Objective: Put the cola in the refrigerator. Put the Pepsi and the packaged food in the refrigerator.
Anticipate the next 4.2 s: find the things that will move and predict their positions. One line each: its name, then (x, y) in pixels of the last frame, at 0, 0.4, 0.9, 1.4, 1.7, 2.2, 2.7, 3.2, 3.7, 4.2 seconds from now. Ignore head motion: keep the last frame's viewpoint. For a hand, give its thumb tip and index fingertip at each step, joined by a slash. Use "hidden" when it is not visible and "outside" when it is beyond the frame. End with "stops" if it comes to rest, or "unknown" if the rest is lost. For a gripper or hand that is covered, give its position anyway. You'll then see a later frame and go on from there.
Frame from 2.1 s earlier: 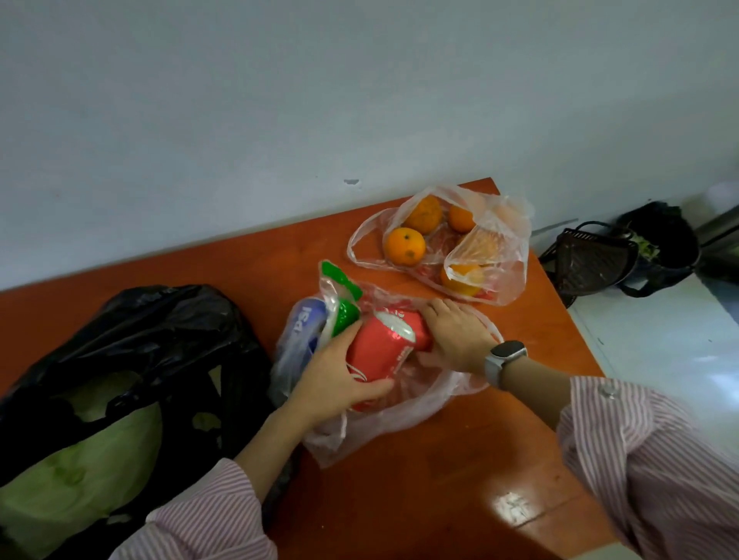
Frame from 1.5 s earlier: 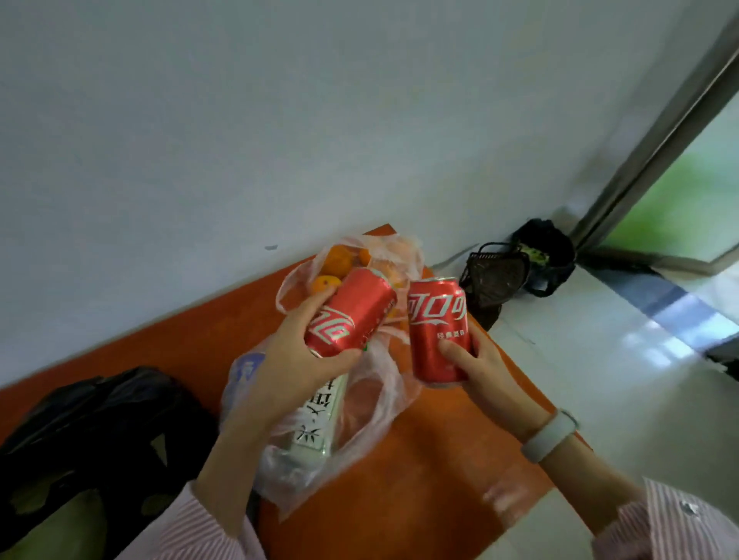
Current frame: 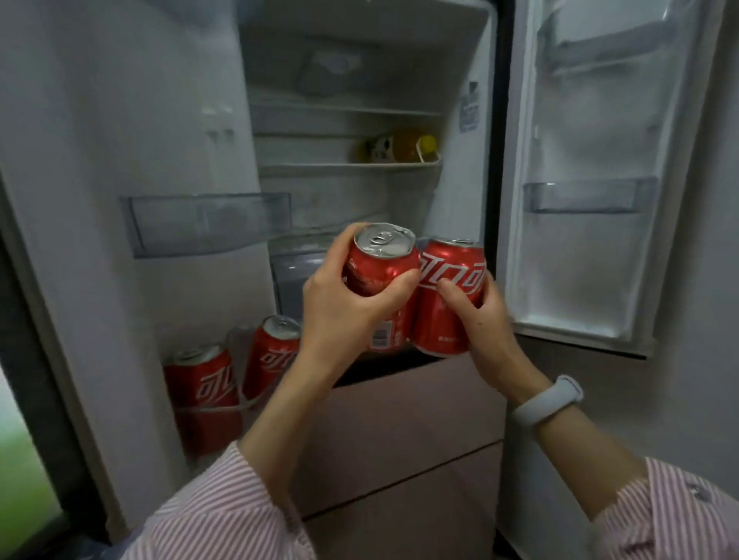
red cola can: (382, 289) (302, 101) (178, 171) (186, 166) (203, 162) hidden hidden hidden hidden hidden
red cola can: (448, 296) (353, 132) (238, 168) (232, 179) (258, 171) hidden hidden hidden hidden hidden
left hand: (418, 279)/(386, 227) (335, 85)/(283, 30) (204, 135)/(151, 122) (194, 153)/(149, 103) (215, 204)/(166, 161) unknown
right hand: (429, 283)/(447, 260) (350, 107)/(341, 101) (213, 154)/(227, 131) (219, 164)/(229, 106) (268, 197)/(256, 150) outside unknown

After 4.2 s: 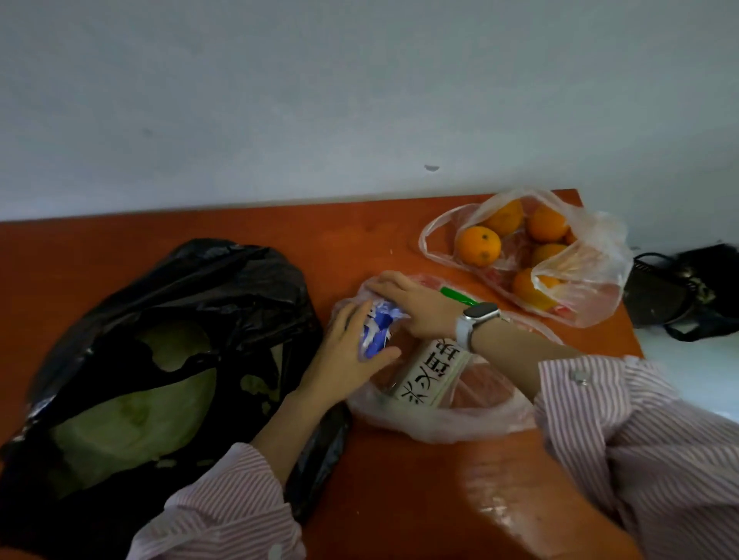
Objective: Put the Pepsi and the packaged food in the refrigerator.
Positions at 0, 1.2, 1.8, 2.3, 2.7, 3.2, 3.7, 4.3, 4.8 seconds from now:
blue Pepsi can: (376, 329) (411, 361) (407, 350) (408, 366) (401, 375) (426, 441) outside hidden hidden
green and white food packet: (432, 367) (432, 367) (450, 376) (448, 374) (465, 392) (683, 472) hidden hidden hidden
clear plastic bag: (445, 375) (465, 394) (473, 401) (473, 401) (473, 401) (473, 401) (473, 401) hidden hidden
left hand: (395, 346)/(367, 295) (394, 343)/(384, 315) (429, 370)/(402, 313) (431, 388)/(397, 331) (429, 386)/(380, 333) (474, 448)/(408, 367) unknown
right hand: (393, 322)/(369, 280) (483, 381)/(455, 346) (507, 361)/(482, 323) (490, 339)/(499, 336) (499, 326)/(520, 344) outside unknown

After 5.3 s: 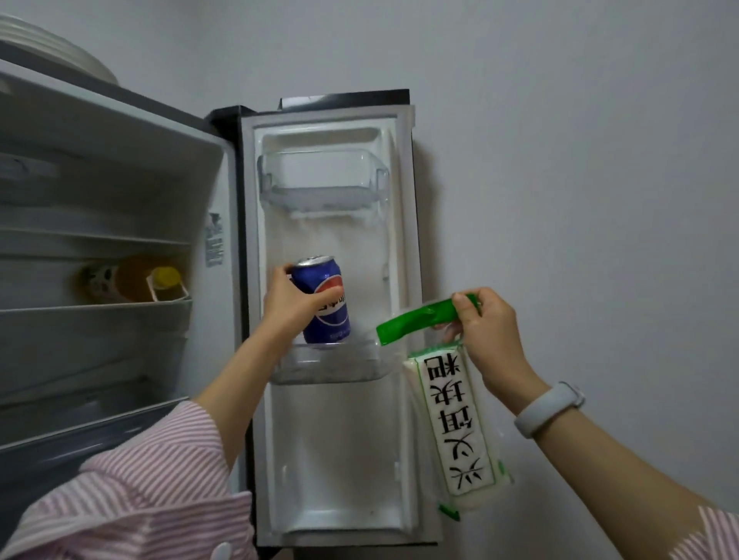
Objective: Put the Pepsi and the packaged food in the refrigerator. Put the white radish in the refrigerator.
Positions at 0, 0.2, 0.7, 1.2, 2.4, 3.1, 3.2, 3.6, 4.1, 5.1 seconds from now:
blue Pepsi can: (321, 300) (328, 322) (320, 323) (320, 323) hidden hidden hidden hidden hidden hidden
green and white food packet: (453, 410) (447, 401) (399, 452) outside (17, 293) (8, 301) (8, 301) (8, 301) hidden hidden
left hand: (341, 289)/(304, 266) (350, 312)/(318, 287) (291, 319)/(278, 301) outside/(132, 529) outside outside outside outside unknown
right hand: (456, 291)/(448, 301) (445, 295)/(437, 304) (385, 335)/(381, 345) (181, 403)/(174, 412) (68, 289)/(65, 271) (62, 298)/(75, 288) (58, 307)/(70, 287) (53, 537)/(52, 517) unknown

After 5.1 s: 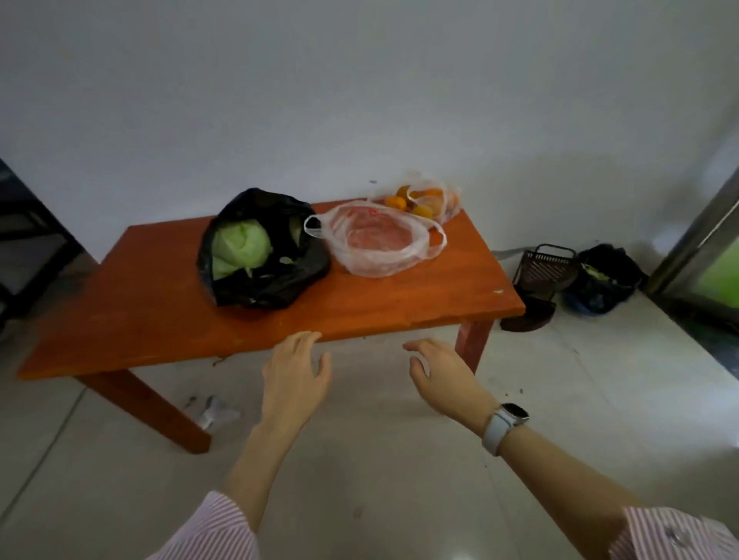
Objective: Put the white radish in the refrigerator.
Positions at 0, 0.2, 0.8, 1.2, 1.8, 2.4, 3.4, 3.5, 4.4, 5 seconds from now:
black plastic bag: (263, 249) (263, 249) (263, 249) (272, 256) (269, 263) (275, 270) (275, 269) (275, 270) (277, 265) (234, 165)
white radish: hidden hidden hidden (281, 227) (281, 227) (281, 227) (278, 231) (278, 226) (284, 193) (330, 94)
left hand: (324, 353)/(316, 333) (306, 315)/(301, 301) (272, 220)/(262, 189) (267, 202)/(262, 208) (266, 197)/(274, 182) (269, 220)/(275, 220) (265, 230)/(277, 219) (266, 230)/(277, 216) (270, 217)/(276, 215) (330, 150)/(331, 109)
right hand: (411, 353)/(403, 341) (377, 311)/(372, 306) (293, 205)/(297, 192) (291, 228)/(299, 213) (305, 215)/(308, 217) (305, 229)/(297, 226) (275, 236)/(287, 233) (279, 229)/(288, 224) (283, 211)/(301, 200) (330, 108)/(362, 110)

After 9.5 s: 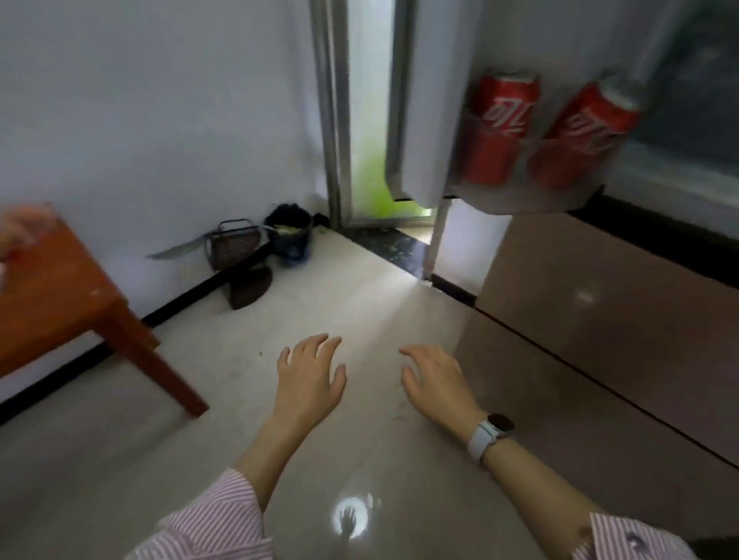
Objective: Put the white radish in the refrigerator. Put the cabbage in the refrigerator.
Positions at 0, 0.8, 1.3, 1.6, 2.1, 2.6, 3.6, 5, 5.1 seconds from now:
left hand: (335, 367)/(330, 347) outside outside outside outside outside outside outside outside
right hand: (398, 361)/(395, 347) outside outside outside outside outside outside outside outside

